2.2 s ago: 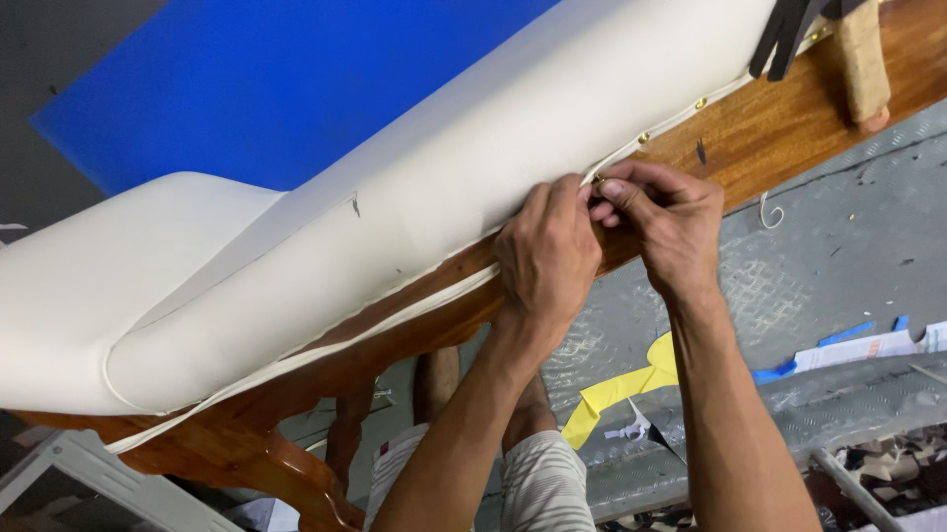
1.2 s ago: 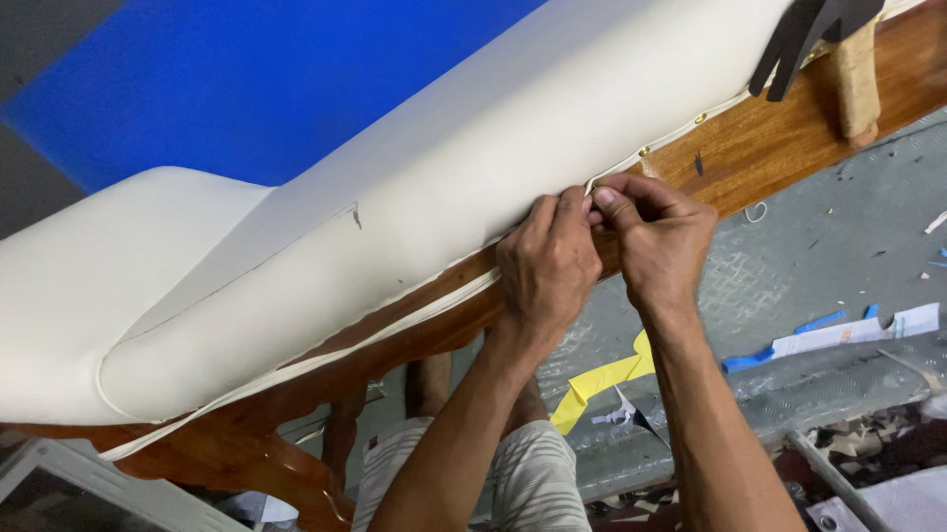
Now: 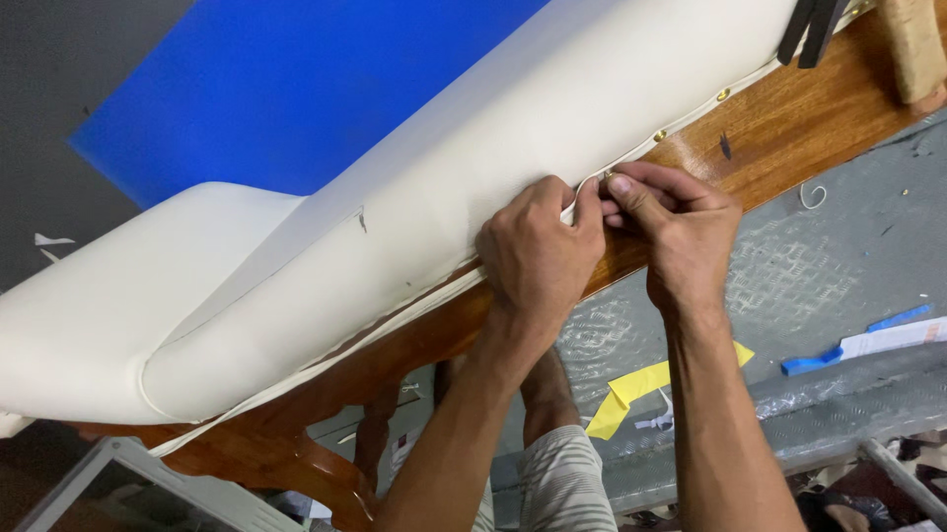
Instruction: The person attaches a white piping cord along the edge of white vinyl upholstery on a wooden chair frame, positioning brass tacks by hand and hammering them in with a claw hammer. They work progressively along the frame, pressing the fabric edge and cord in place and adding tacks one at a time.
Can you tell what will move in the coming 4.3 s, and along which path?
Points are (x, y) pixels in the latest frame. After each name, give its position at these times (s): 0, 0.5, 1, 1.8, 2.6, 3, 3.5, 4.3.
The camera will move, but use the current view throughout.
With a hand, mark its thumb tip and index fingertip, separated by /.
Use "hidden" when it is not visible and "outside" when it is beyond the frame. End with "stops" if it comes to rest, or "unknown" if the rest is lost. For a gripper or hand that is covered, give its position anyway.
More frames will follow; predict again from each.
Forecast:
claw hammer with wooden handle: (895, 22) (895, 22) (873, 76) (677, 253) (677, 262) (675, 269) (672, 248) (664, 274)
white piping cord: (459, 285) (455, 288) (455, 291) (466, 282) (465, 282) (467, 280) (468, 280) (432, 289)
left hand: (591, 183)/(567, 214) (588, 179)/(566, 209) (588, 182)/(566, 214) (592, 181)/(575, 207) (591, 180)/(574, 208) (591, 177)/(576, 207) (592, 179)/(577, 211) (575, 194)/(550, 223)
right hand: (618, 182)/(622, 167) (775, 131)/(803, 111) (873, 79)/(898, 37) (705, 247)/(709, 212) (695, 251)/(708, 219) (689, 255)/(697, 220) (703, 252)/(704, 207) (617, 299)/(612, 270)

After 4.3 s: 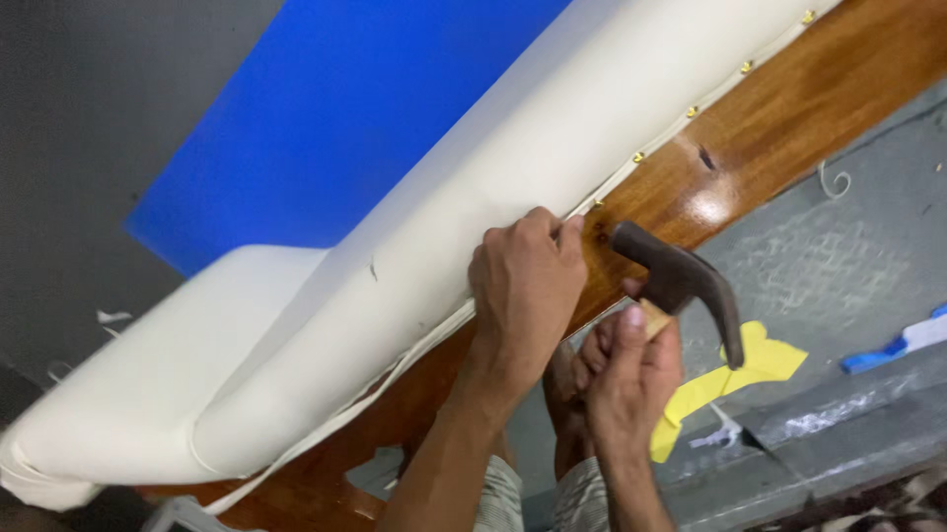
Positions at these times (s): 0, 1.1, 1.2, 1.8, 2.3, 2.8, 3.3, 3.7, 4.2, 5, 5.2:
claw hammer with wooden handle: (673, 284) (628, 268) (645, 310) (620, 269) (642, 288) (632, 306) (628, 257) (635, 260) (636, 316) (611, 313) (604, 319)
white piping cord: (451, 324) (420, 351) (423, 347) (419, 348) (421, 346) (421, 346) (420, 350) (419, 351) (419, 352) (440, 336) (439, 337)
left hand: (576, 217)/(557, 247) (564, 223)/(541, 270) (565, 221)/(539, 266) (566, 222)/(539, 266) (568, 223)/(539, 269) (565, 223)/(537, 268) (569, 222)/(541, 265) (567, 225)/(538, 270) (566, 236)/(538, 272) stops
right hand: (634, 313)/(626, 285) (581, 286)/(592, 269) (588, 308)/(600, 291) (577, 280)/(591, 268) (590, 294)/(598, 282) (570, 277)/(559, 272) (587, 271)/(598, 263) (590, 269)/(603, 256) (612, 339)/(629, 309) (649, 325)/(641, 273) (635, 340)/(627, 280)

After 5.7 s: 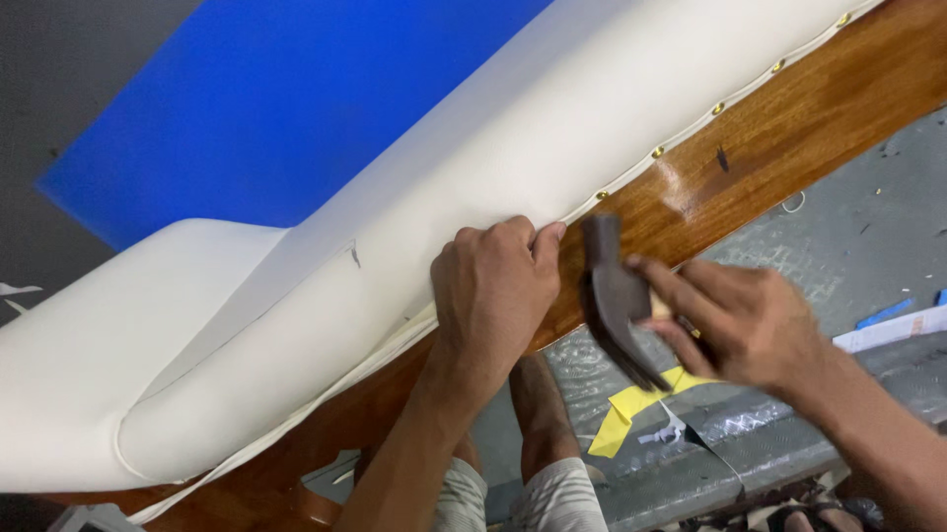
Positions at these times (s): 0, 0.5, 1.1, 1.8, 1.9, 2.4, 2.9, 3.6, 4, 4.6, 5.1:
claw hammer with wooden handle: (623, 300) (647, 331) (661, 313) (683, 310) (667, 252) (735, 257) (814, 29) (840, 49) stops
white piping cord: (417, 328) (417, 324) (417, 326) (417, 326) (416, 327) (413, 329) (414, 346) (502, 222) (499, 223) (409, 350) (435, 341)
left hand: (558, 229)/(532, 270) (558, 226)/(533, 268) (557, 227)/(531, 269) (559, 226)/(532, 267) (558, 229)/(532, 266) (557, 228)/(524, 271) (542, 244)/(519, 269) (497, 241)/(483, 261) (494, 243)/(481, 263) (526, 250)/(516, 245) (546, 240)/(533, 237)
right hand: (652, 323)/(645, 271) (675, 325)/(654, 275) (703, 313)/(675, 267) (727, 288)/(692, 246) (715, 273)/(690, 227) (757, 269)/(738, 212) (774, 71)/outside outside outside (916, 218)/(918, 212) (601, 271)/(597, 252)

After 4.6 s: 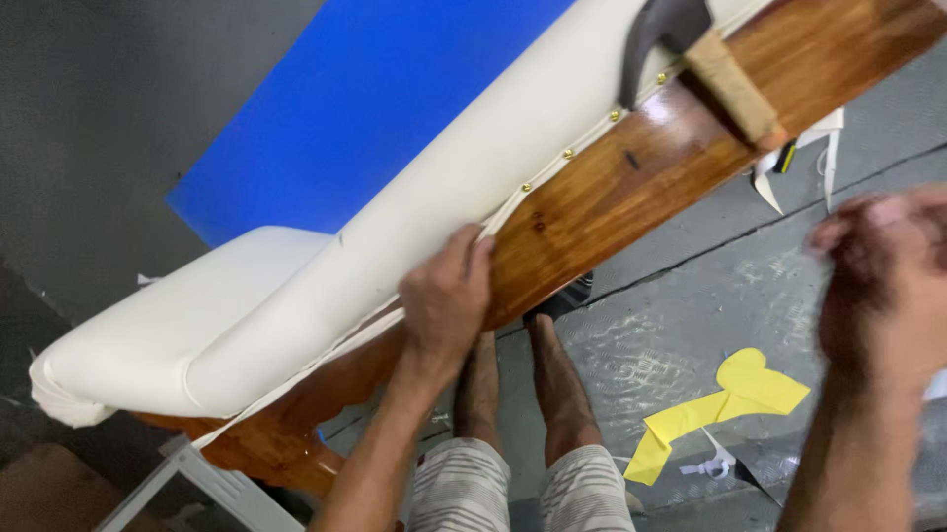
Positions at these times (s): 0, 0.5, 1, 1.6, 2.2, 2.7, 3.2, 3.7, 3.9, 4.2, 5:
claw hammer with wooden handle: (703, 52) (703, 52) (703, 52) (703, 52) (703, 52) (703, 52) (703, 52) (669, 86) (739, 148) (545, 304) (544, 322)
white piping cord: (385, 321) (402, 314) (414, 316) (413, 316) (412, 317) (409, 320) (395, 320) (389, 325) (386, 326) (373, 330) (364, 334)
brass tack: hidden (538, 252) (514, 229) (515, 227) (507, 226) (507, 225) (492, 226) stops
right hand: (848, 210)/(850, 204) (556, 263)/(555, 247) (539, 234)/(537, 223) (543, 234)/(539, 224) (535, 231)/(532, 224) (529, 233)/(533, 228) (554, 224)/(559, 211) (740, 94)/(731, 82) (711, 184)/(714, 169) (529, 319)/(545, 293) (515, 319)/(523, 311)

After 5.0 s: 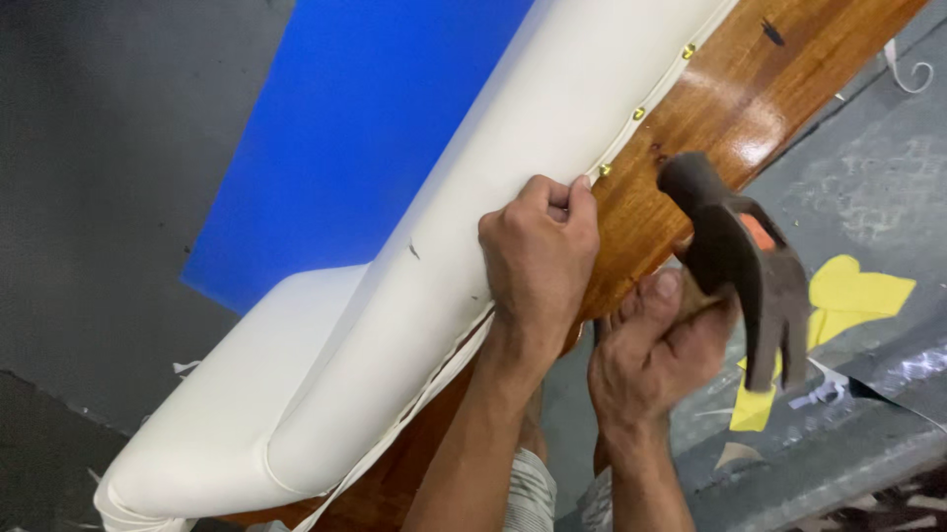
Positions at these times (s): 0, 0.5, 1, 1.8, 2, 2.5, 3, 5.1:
claw hammer with wooden handle: (729, 259) (695, 253) (658, 219) (714, 252) (653, 217) (710, 255) outside outside
white piping cord: (469, 347) (473, 340) (470, 344) (466, 343) (465, 347) (456, 356) (438, 379) (455, 365)
left hand: (583, 181)/(572, 211) (584, 178)/(573, 208) (581, 178)/(571, 208) (585, 189)/(571, 207) (581, 196)/(568, 213) (575, 203)/(556, 226) (576, 203)/(561, 220) (557, 204)/(540, 220)
right hand: (656, 276)/(658, 264) (657, 274)/(664, 264) (620, 263)/(630, 253) (654, 267)/(663, 246) (618, 266)/(625, 258) (643, 261)/(639, 248) (801, 221)/(809, 199) outside

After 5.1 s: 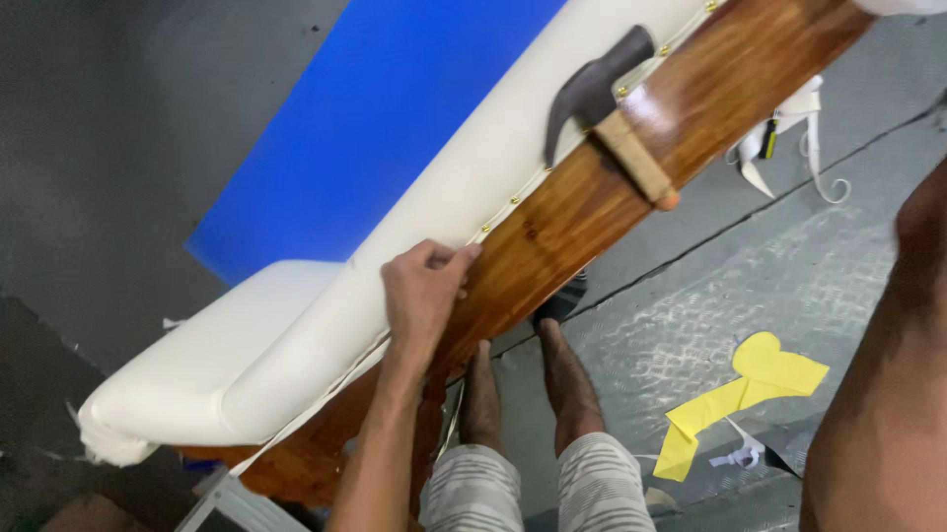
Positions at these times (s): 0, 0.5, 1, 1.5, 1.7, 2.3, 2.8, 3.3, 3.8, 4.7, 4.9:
claw hammer with wooden handle: (607, 121) (607, 121) (607, 121) (607, 121) (607, 121) (607, 121) (607, 121) (607, 121) (561, 207) (496, 328) (465, 308)
left hand: (472, 252)/(461, 261) (471, 275)/(470, 274) (460, 269)/(459, 272) (462, 272)/(461, 277) (460, 274)/(461, 277) (458, 278)/(460, 283) (459, 278)/(460, 285) (458, 269)/(455, 284) (461, 263)/(457, 294) stops
right hand: (921, 87)/(924, 81) (524, 291)/(524, 286) (498, 268)/(493, 258) (498, 266)/(493, 258) (496, 268)/(493, 259) (490, 268)/(490, 261) (487, 269)/(490, 266) (480, 273)/(480, 260) (679, 157)/(677, 168) (505, 335)/(522, 321) (503, 329)/(516, 318)

